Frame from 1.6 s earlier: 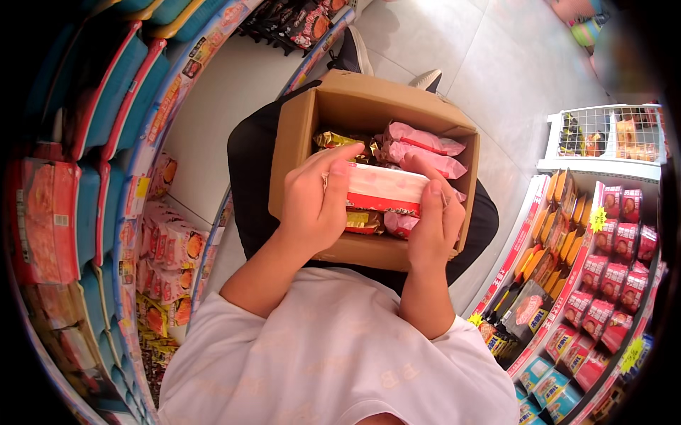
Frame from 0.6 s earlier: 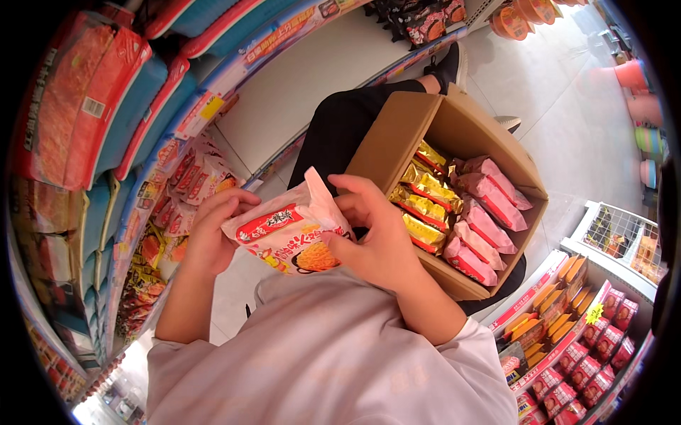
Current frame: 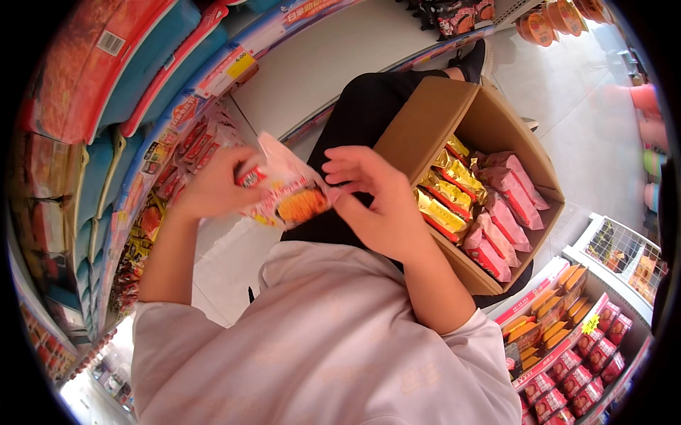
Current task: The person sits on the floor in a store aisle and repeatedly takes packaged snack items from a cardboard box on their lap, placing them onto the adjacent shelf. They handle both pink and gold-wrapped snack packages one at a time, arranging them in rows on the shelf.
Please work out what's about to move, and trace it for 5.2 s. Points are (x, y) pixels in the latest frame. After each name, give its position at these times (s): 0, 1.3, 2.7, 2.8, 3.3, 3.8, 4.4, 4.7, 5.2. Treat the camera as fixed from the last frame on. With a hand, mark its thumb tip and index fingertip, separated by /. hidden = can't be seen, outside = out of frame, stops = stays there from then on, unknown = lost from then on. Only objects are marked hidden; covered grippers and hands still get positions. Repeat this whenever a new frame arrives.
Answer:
pale pink noodle packet: (285, 191) (248, 85) (244, 75) (246, 74) (242, 72) (240, 74) (255, 74) stops
left hand: (261, 193)/(262, 173) (244, 75)/(241, 66) (260, 96)/(260, 86) (261, 95)/(261, 84) (245, 85)/(246, 72) (258, 92)/(259, 80) (465, 165)/(477, 155) (477, 194)/(487, 183) (503, 217)/(507, 153)
right hand: (336, 194)/(331, 157) (364, 177)/(365, 164) (360, 178)/(364, 169) (360, 178)/(364, 170) (360, 180)/(362, 169) (363, 180)/(364, 168) (519, 210)/(525, 193) (508, 203)/(515, 187) (533, 229)/(552, 207)

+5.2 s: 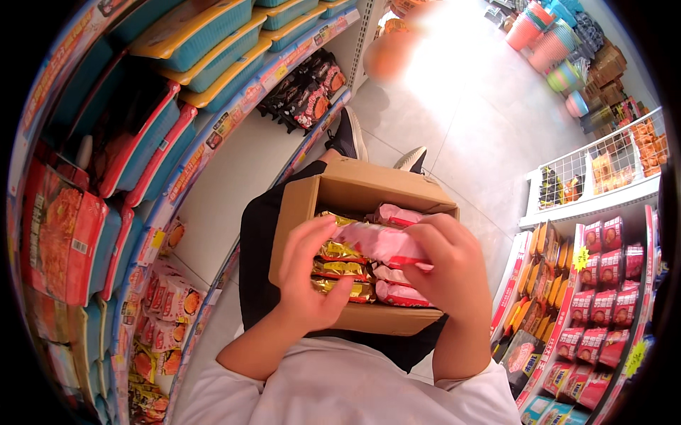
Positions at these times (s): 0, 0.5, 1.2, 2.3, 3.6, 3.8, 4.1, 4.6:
pink noodle packet: (385, 243) (351, 263) (358, 269) (285, 281) (186, 260) (185, 241) stops
left hand: (354, 273)/(336, 226) (322, 244)/(331, 234) (315, 247)/(322, 228) (220, 243)/(249, 230) (182, 263)/(171, 246) (181, 236)/(172, 222) (178, 230)/(174, 215) (174, 238)/(168, 221)
right hand: (414, 259)/(413, 234) (375, 278)/(375, 255) (398, 264)/(387, 249) (309, 312)/(320, 239) (273, 268)/(268, 256) (272, 278)/(267, 269) stops

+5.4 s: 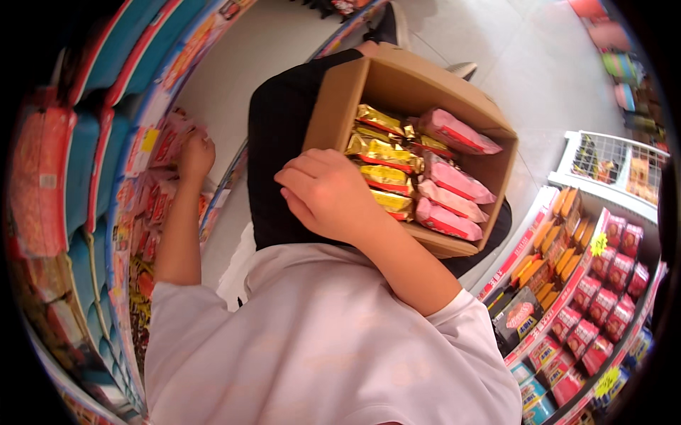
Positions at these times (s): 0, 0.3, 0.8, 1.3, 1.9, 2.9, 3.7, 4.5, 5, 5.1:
pink noodle packet: (460, 132) (460, 132) (449, 129) (442, 143) (431, 185) (425, 202) (419, 182) (308, 194) (209, 180) (205, 174)
left hand: (207, 141)/(206, 133) (269, 123)/(271, 111) (397, 157)/(407, 142) (420, 173)/(418, 107) (388, 151)/(402, 144) (385, 166)/(394, 144) (385, 140)/(400, 142) (257, 184)/(278, 145) (188, 189)/(190, 178) (188, 179)/(191, 170)
right hand: (292, 193)/(287, 183) (429, 139)/(429, 123) (463, 141)/(465, 131) (472, 173)/(480, 149) (445, 198)/(474, 159) (480, 199)/(472, 187) (466, 196)/(452, 154) (348, 184)/(335, 144) (245, 209)/(255, 182) (233, 198)/(242, 185)

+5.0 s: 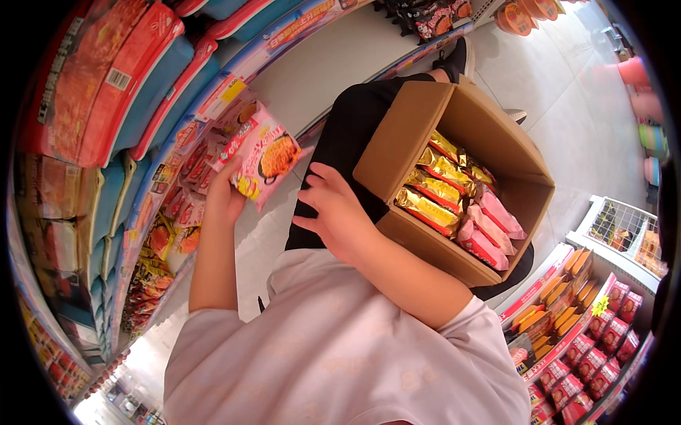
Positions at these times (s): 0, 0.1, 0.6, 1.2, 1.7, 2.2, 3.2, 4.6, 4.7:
pink noodle packet: (261, 155) (256, 149) (266, 146) (259, 154) (251, 114) (249, 111) (242, 113) (279, 112) (279, 112)
pink noodle packet: (500, 212) (500, 212) (500, 212) (500, 212) (500, 212) (500, 212) (500, 212) (500, 187) (510, 182)
left hand: (238, 157)/(242, 148) (239, 148)/(242, 141) (239, 149)/(243, 139) (250, 151)/(251, 137) (249, 115)/(241, 97) (245, 114)/(239, 98) (265, 137)/(264, 120) (392, 134)/(399, 124) (418, 149)/(428, 135)
right hand: (304, 189)/(313, 168) (289, 176)/(295, 169) (282, 144)/(281, 138) (270, 155)/(282, 142) (274, 157)/(285, 147) (273, 159)/(279, 152) (265, 218)/(264, 204) (516, 210)/(524, 196) (529, 212)/(539, 194)

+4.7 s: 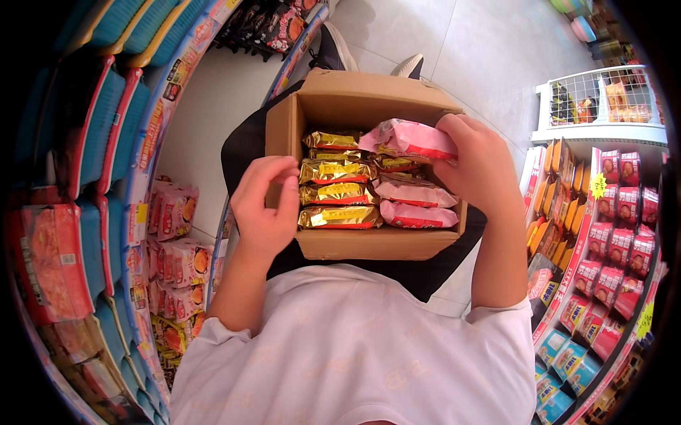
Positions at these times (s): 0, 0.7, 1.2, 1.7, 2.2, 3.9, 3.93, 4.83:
pink noodle packet: (410, 141) (344, 195) (357, 192) (362, 192) (353, 192) (187, 224) (186, 221) (180, 219)
left hand: (288, 176)/(288, 160) (313, 182)/(319, 170) (310, 178)/(318, 164) (307, 176)/(321, 159) (298, 171)/(323, 159) (193, 227)/(182, 212) (192, 222)/(180, 209) (213, 229)/(208, 215)
right hand: (443, 159)/(442, 136) (381, 194)/(392, 170) (406, 180)/(392, 174) (405, 183)/(391, 172) (394, 189)/(377, 163) (236, 246)/(228, 224) (236, 247)/(229, 226) (247, 292)/(239, 280)

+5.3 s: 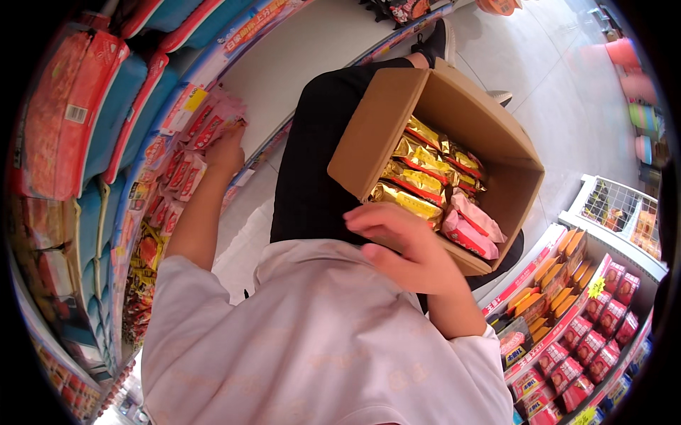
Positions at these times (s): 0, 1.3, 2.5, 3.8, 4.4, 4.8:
pink noodle packet: (218, 122) (231, 128) stops
pale pink noodle packet: (477, 217) (464, 195) (418, 184) (422, 187) (421, 191) (421, 200)
left hand: (235, 150)/(240, 128) (255, 154)/(251, 144) (430, 160)/(433, 152) (416, 138)/(434, 146) (425, 172)/(429, 152) (411, 176)/(421, 158)
right hand: (366, 250)/(353, 226) (484, 212)/(485, 189) (454, 224)/(473, 194) (488, 231)/(486, 217) (490, 202)/(474, 178) (481, 211)/(468, 186)

